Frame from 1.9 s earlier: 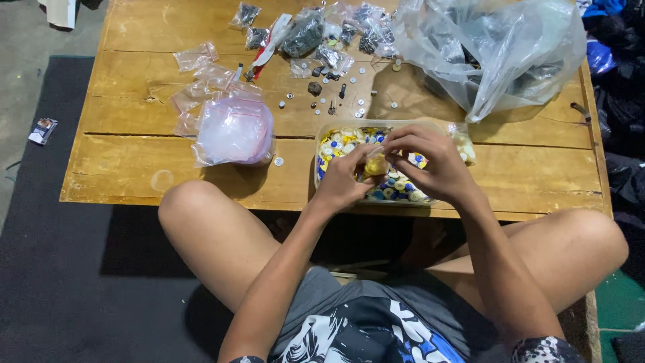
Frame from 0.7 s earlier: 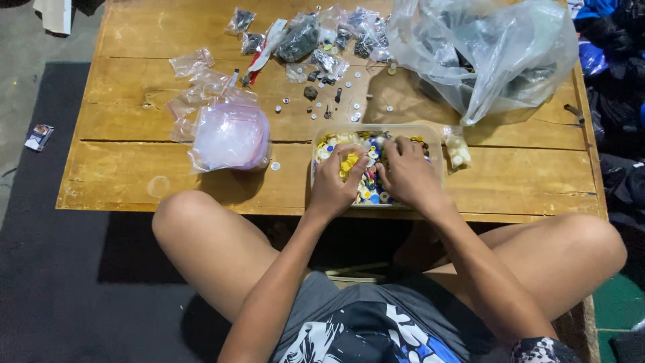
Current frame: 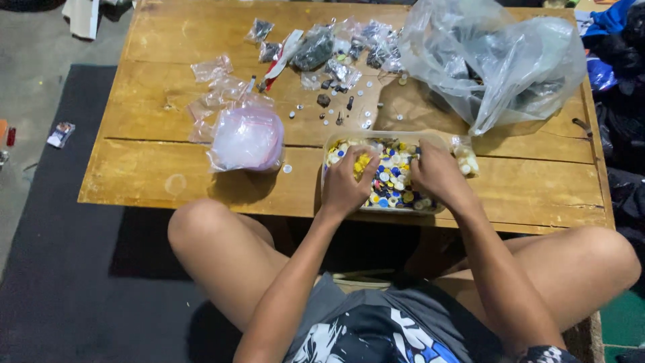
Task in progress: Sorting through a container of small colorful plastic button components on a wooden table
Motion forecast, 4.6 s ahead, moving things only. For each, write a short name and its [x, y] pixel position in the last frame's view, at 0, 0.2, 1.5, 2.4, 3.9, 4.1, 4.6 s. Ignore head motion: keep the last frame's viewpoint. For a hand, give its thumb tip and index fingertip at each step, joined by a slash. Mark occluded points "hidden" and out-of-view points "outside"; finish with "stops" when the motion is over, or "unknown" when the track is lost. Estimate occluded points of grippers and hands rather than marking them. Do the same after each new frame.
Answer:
small clear bag of yellow buttons: [363, 160] [362, 161] [366, 158] [372, 166] [381, 175] [382, 171] [364, 166]
left hand: [379, 159]/[371, 154] [379, 156]/[373, 152] [382, 154]/[377, 150] [389, 166]/[381, 159] [387, 186]/[389, 171] [388, 184]/[389, 162] [383, 165]/[373, 147]
right hand: [410, 161]/[419, 153] [395, 160]/[399, 145] [402, 167]/[397, 155] [402, 169]/[398, 165] [402, 169]/[391, 164] [407, 166]/[394, 151] [400, 181]/[386, 165]

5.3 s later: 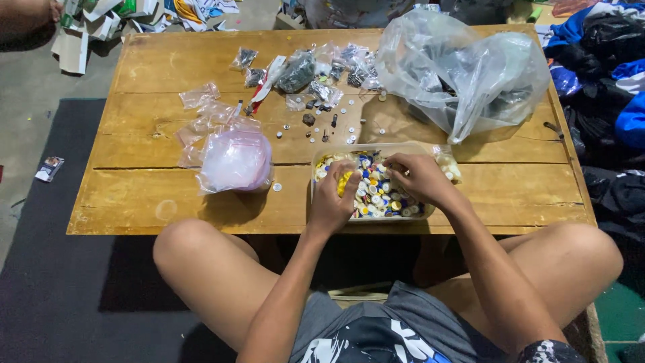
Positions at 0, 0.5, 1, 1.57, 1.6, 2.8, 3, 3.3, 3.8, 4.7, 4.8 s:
small clear bag of yellow buttons: [346, 179] [357, 182] [358, 181] [362, 186] [362, 186] [358, 185] [360, 183] [360, 182] [364, 185] stops
left hand: [362, 171]/[356, 165] [371, 182]/[364, 172] [369, 182]/[363, 170] [375, 191]/[366, 173] [375, 192]/[366, 174] [370, 185]/[362, 173] [371, 185]/[363, 173] [368, 183]/[364, 175] [370, 187]/[364, 180] [378, 193]/[367, 179] [377, 195]/[367, 179]
right hand: [390, 169]/[383, 160] [392, 169]/[381, 164] [387, 186]/[382, 179] [389, 173]/[385, 167] [387, 175]/[384, 169] [382, 199]/[380, 191] [382, 197]/[381, 193] [390, 171]/[388, 163] [391, 173]/[384, 169] [391, 177]/[388, 170] [385, 179]/[379, 174]

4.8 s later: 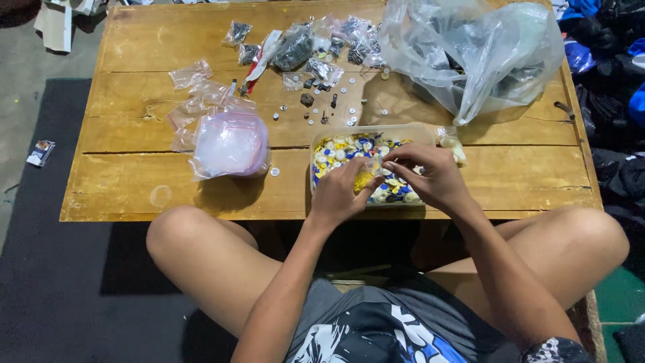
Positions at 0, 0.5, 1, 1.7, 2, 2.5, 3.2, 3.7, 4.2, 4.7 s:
small clear bag of yellow buttons: [367, 174] [368, 169] [370, 173] [336, 157] [335, 157] [334, 157] [336, 158] [344, 162] [357, 167] [339, 160]
left hand: [379, 181]/[369, 165] [373, 181]/[374, 157] [376, 182]/[371, 172] [349, 153]/[349, 147] [346, 152]/[347, 147] [344, 151]/[346, 146] [346, 152]/[347, 148] [359, 158]/[356, 150] [370, 172]/[361, 156] [351, 154]/[347, 143]
right hand: [388, 165]/[382, 160] [384, 165]/[377, 164] [387, 168]/[378, 164] [377, 178]/[367, 168] [361, 187]/[356, 181] [357, 196]/[354, 179] [379, 164]/[368, 163] [380, 149]/[378, 139] [377, 152]/[368, 147] [362, 172]/[360, 168]

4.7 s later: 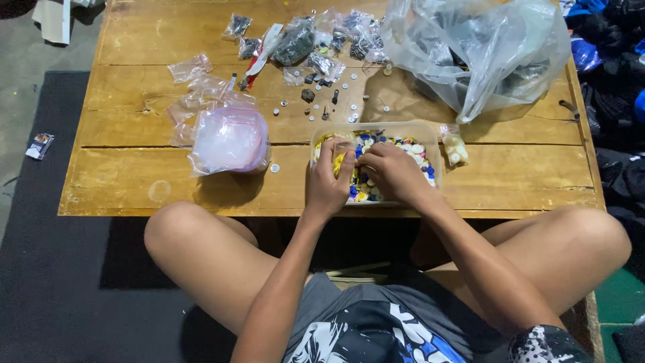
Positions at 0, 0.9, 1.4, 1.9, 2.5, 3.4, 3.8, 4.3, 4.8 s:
small clear bag of yellow buttons: [341, 157] [340, 157] [341, 158] [358, 166] [339, 159] [348, 163] [336, 156] stops
left hand: [353, 152]/[349, 140] [351, 150]/[348, 141] [353, 152]/[348, 143] [370, 171]/[364, 152] [351, 150]/[349, 143] [362, 157]/[363, 149] [337, 148]/[342, 141] stops
right hand: [364, 170]/[362, 165] [361, 173]/[357, 171] [371, 162]/[362, 155] [373, 151]/[372, 136] [360, 173]/[362, 168] [380, 142]/[374, 137] [354, 185]/[349, 180] [382, 163]/[373, 157] [373, 164]/[369, 155]

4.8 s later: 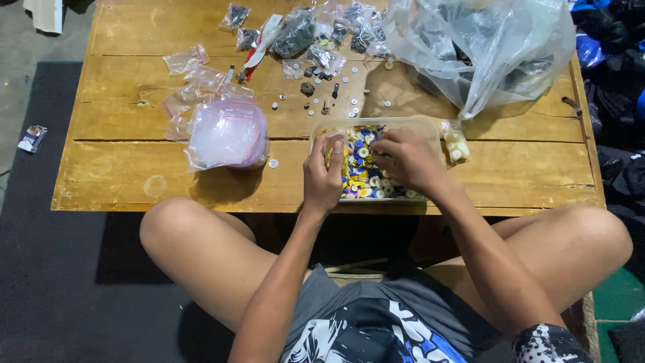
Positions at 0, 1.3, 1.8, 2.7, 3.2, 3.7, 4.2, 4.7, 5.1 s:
small clear bag of yellow buttons: [334, 152] [355, 159] [348, 157] [350, 159] [363, 165] [356, 163] [336, 154] [341, 156] [360, 167]
left hand: [337, 143]/[344, 136] [370, 161]/[364, 146] [356, 153]/[358, 150] [362, 155]/[358, 151] [373, 171]/[367, 153] [366, 160]/[366, 153] [339, 143]/[347, 143] [348, 146]/[355, 144] [375, 171]/[365, 152]
right hand: [374, 161]/[370, 151] [389, 148]/[386, 135] [381, 153]/[372, 147] [380, 153]/[373, 139] [381, 154]/[376, 144] [385, 143]/[380, 137] [358, 190]/[353, 180] [370, 169]/[363, 164] [383, 149]/[377, 143]

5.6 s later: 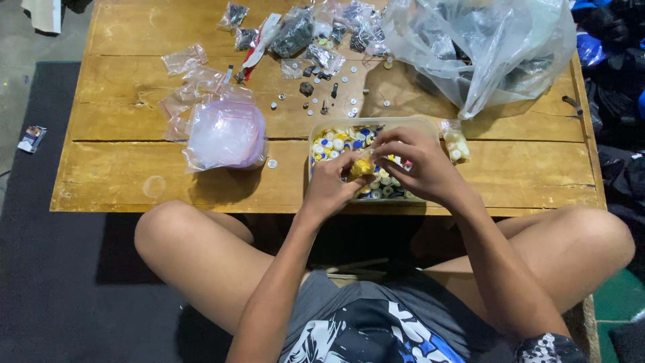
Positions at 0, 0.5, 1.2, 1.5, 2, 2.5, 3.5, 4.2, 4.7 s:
small clear bag of yellow buttons: [362, 166] [362, 164] [326, 151] [322, 152] [327, 154] [331, 155] [356, 165] [349, 165] [336, 157]
left hand: [367, 179]/[367, 160] [366, 171]/[366, 165] [343, 146]/[330, 132] [336, 141]/[327, 136] [344, 146]/[335, 139] [348, 147]/[338, 137] [365, 177]/[358, 158] [361, 163]/[358, 158] [351, 151]/[343, 147]
right hand: [377, 161]/[370, 157] [374, 165]/[366, 156] [354, 182]/[347, 172] [346, 186]/[339, 178] [366, 163]/[355, 152] [367, 154]/[363, 148] [387, 151]/[376, 137] [384, 139]/[380, 133] [364, 170]/[357, 160]

